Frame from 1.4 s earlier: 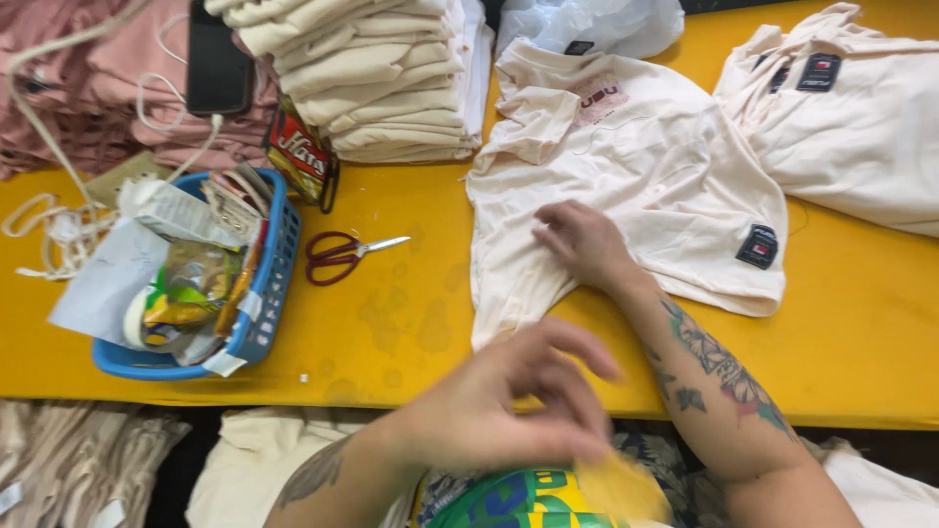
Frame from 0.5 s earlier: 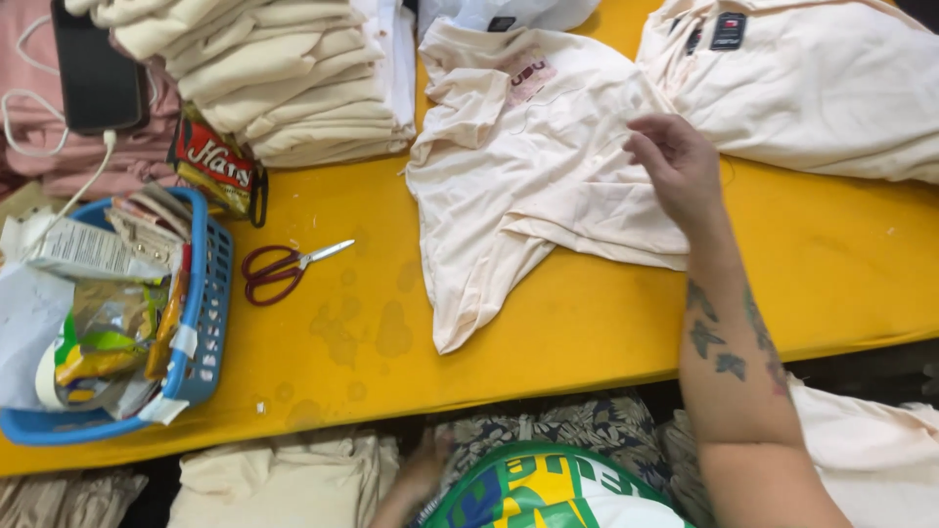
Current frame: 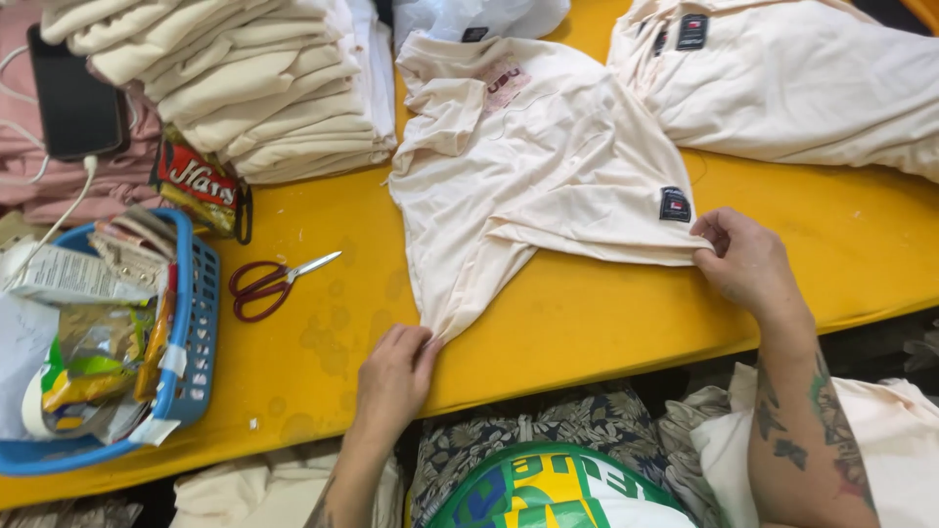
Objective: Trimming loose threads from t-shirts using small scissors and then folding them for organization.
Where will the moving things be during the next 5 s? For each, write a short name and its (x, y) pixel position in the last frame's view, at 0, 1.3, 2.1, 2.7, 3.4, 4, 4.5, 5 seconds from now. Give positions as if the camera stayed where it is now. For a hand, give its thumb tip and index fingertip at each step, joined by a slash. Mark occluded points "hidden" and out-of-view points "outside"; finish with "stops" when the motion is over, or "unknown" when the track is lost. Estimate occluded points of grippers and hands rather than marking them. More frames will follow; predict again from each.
cream t-shirt with pink chest logo: (531, 169) (516, 194) (516, 194) (513, 197) (515, 196) (515, 195) (515, 178) (492, 128)
left hand: (439, 349)/(430, 340) (342, 329)/(350, 316) (402, 324)/(399, 308) (415, 460)/(413, 468) (379, 340)/(377, 326) (358, 321)/(359, 303) (360, 273)/(346, 291) (290, 207)/(287, 199)
right hand: (704, 255)/(699, 238) (584, 302)/(588, 271) (517, 434)/(518, 431) (557, 322)/(560, 319) (561, 306)/(564, 305) (583, 390)/(582, 398) (700, 221)/(705, 234) (670, 125)/(666, 118)

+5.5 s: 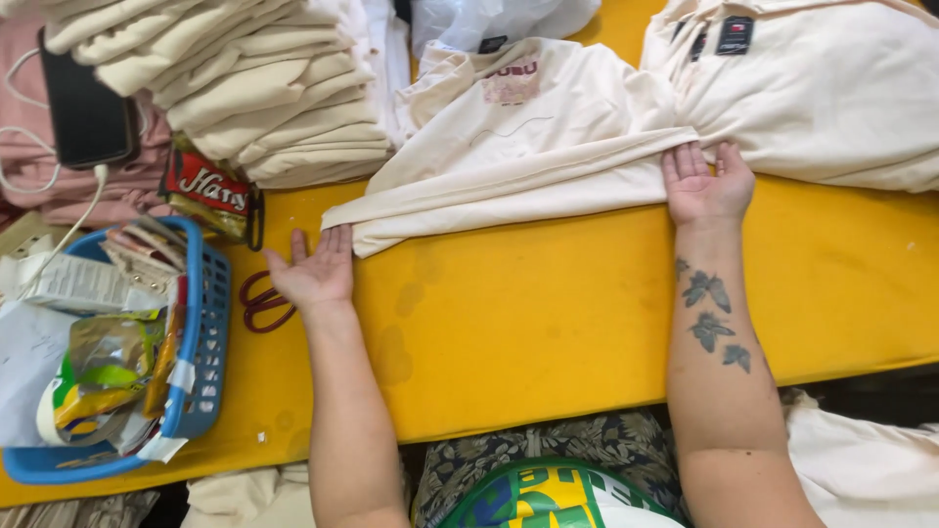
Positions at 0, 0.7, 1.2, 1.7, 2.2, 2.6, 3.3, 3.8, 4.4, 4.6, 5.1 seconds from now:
cream t-shirt with pink chest logo: (516, 144) (521, 140) (513, 148) (522, 144) (528, 144) (524, 142) (535, 141) (535, 146) (524, 162) (533, 170) (529, 188)
red-handled scissors: (266, 302) (266, 302) (266, 302) (266, 302) (308, 299) (449, 238) (502, 188) (410, 180) (290, 246) stops
left hand: (258, 246)/(293, 231) (253, 255)/(283, 230) (246, 262)/(274, 233) (280, 252)/(273, 239) (312, 338)/(295, 318) (421, 266)/(427, 223) (473, 211)/(484, 175) (395, 219)/(388, 190) (426, 231)/(428, 195) (403, 234)/(403, 222) (363, 277)/(330, 247)
right hand: (738, 136)/(722, 142) (746, 137)/(730, 144) (759, 145)/(732, 143) (646, 170)/(648, 165) (574, 164)/(570, 168) (550, 178)/(562, 162) (548, 179)/(562, 163) (600, 154)/(602, 154) (613, 309)/(608, 290) (654, 308)/(650, 307) (682, 307)/(693, 298)

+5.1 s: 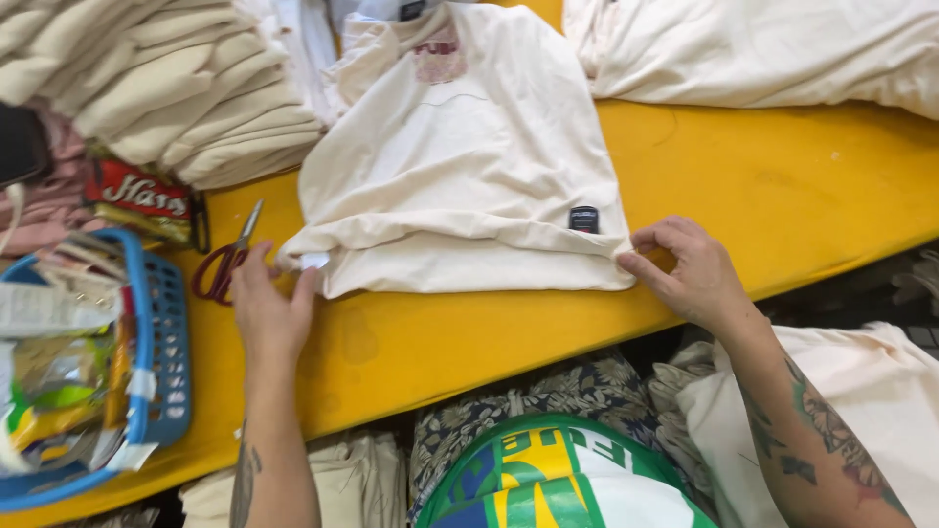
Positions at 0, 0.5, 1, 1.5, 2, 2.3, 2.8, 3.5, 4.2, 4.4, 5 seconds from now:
cream t-shirt with pink chest logo: (462, 161) (480, 173) (486, 181) (436, 263) (398, 266) (427, 257) (391, 278) (384, 279) (389, 270) (388, 270) (393, 287)
left hand: (312, 272)/(273, 246) (295, 316)/(293, 324) (310, 341)/(311, 341) (193, 368)/(166, 374) (339, 359)/(336, 332) (372, 342)/(372, 323) (373, 301)/(362, 275) (435, 249)/(434, 223) (468, 269)/(461, 269) (463, 277)/(455, 256) (382, 231)/(380, 212)
right hand: (619, 259)/(631, 248) (719, 235)/(723, 243) (704, 215)/(734, 237) (661, 414)/(632, 382) (517, 115)/(515, 124) (605, 71)/(613, 64) (467, 195)/(462, 160) (501, 265)/(488, 265) (524, 233)/(526, 236) (534, 214)/(532, 222) (505, 188)/(494, 187)

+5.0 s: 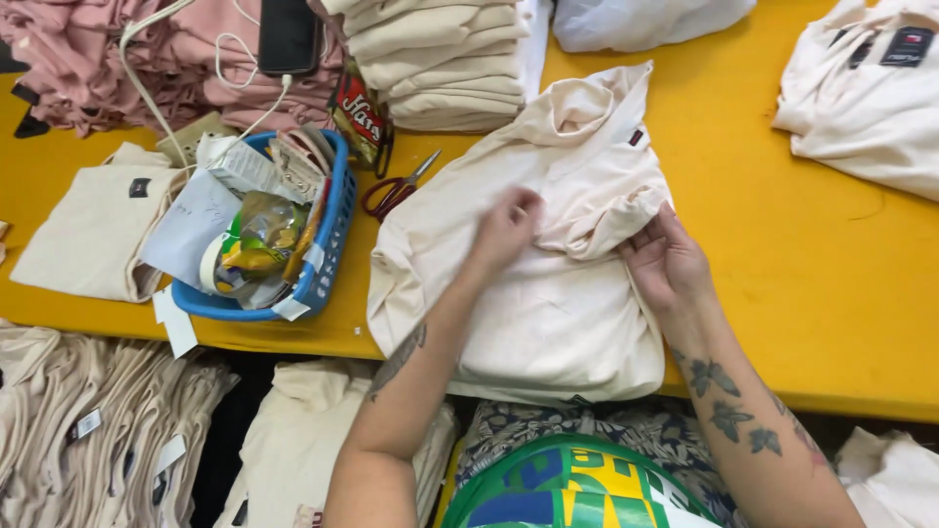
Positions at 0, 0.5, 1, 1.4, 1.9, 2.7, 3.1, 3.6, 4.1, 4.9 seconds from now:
cream t-shirt with pink chest logo: (521, 257) (524, 247) (521, 243) (522, 244) (522, 242) (518, 241) (574, 259) (630, 266) (617, 264) (646, 273)
red-handled scissors: (403, 186) (392, 156) (550, 252) (559, 249) (547, 239) (555, 248) (394, 198) (400, 207) stops
left hand: (525, 208)/(528, 192) (391, 179)/(375, 165) (524, 284)/(535, 243) (535, 279)/(542, 240) (529, 271)/(531, 231) (538, 272)/(537, 241) (395, 215)/(379, 212) (625, 257)/(630, 238) (717, 197)/(706, 177) (613, 111)/(602, 113)
right hand: (662, 203)/(653, 199) (637, 212)/(646, 206) (622, 219)/(636, 201) (613, 224)/(629, 202) (621, 221)/(635, 200) (615, 222)/(629, 198) (915, 225)/(927, 210) (933, 201)/outside (900, 223)/(917, 216) (728, 168)/(755, 154)

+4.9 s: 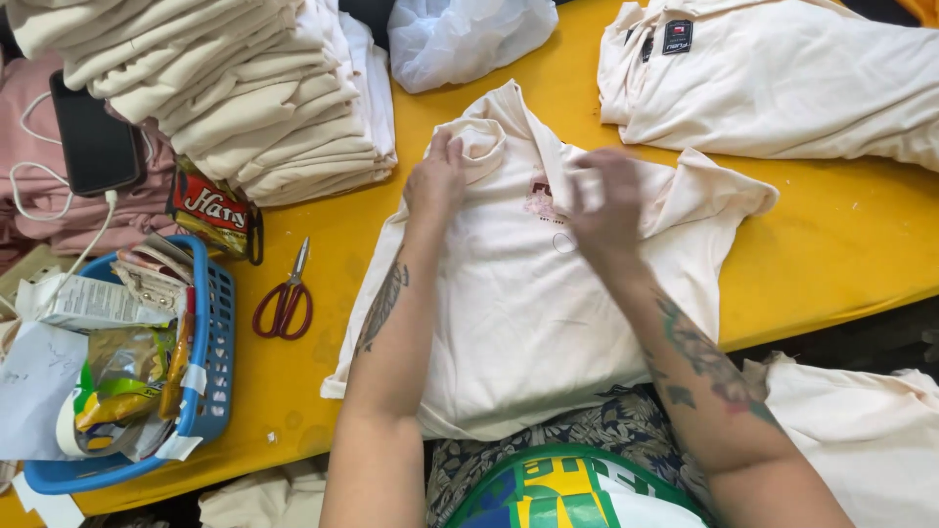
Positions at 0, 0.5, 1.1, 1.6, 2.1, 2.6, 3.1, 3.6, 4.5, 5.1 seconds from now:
red-handled scissors: (291, 290) (291, 290) (291, 290) (291, 290) (291, 290) (291, 290) (291, 290) (291, 290) (320, 277) (381, 273)
left hand: (462, 144)/(456, 146) (449, 206)/(436, 207) (408, 200)/(413, 195) (433, 214)/(427, 200) (369, 202)/(374, 200) (380, 196)/(387, 192) (384, 204)/(375, 195) (368, 208)/(358, 201) (333, 303)/(316, 285) (374, 303)/(362, 265)
right hand: (571, 173)/(587, 157) (470, 145)/(489, 146) (443, 204)/(433, 211) (435, 226)/(423, 225) (470, 208)/(466, 205) (495, 164)/(485, 156) (496, 171)/(501, 146) (449, 199)/(441, 208) (424, 211)/(427, 194) (424, 218)/(430, 200)

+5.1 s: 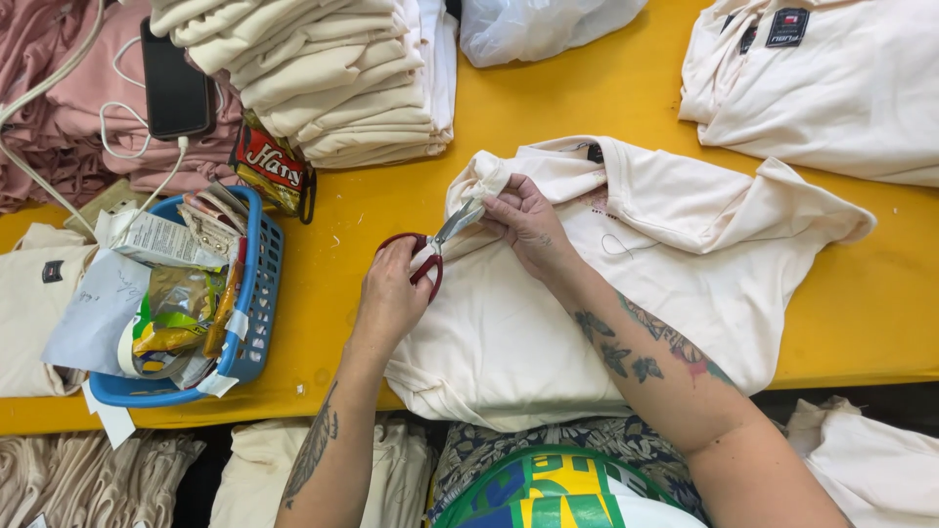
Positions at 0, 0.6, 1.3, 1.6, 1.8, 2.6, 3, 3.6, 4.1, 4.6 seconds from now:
red-handled scissors: (433, 246) (433, 242) (444, 240) (440, 243) (432, 233) (451, 223) (447, 230) (449, 234) (438, 241) (437, 245)
left hand: (422, 276)/(415, 236) (424, 274)/(415, 236) (433, 271)/(423, 239) (435, 273)/(423, 240) (437, 258)/(426, 228) (444, 255)/(439, 214) (436, 266)/(433, 223) (435, 269)/(430, 230) (428, 278)/(420, 234) (429, 283)/(419, 241)

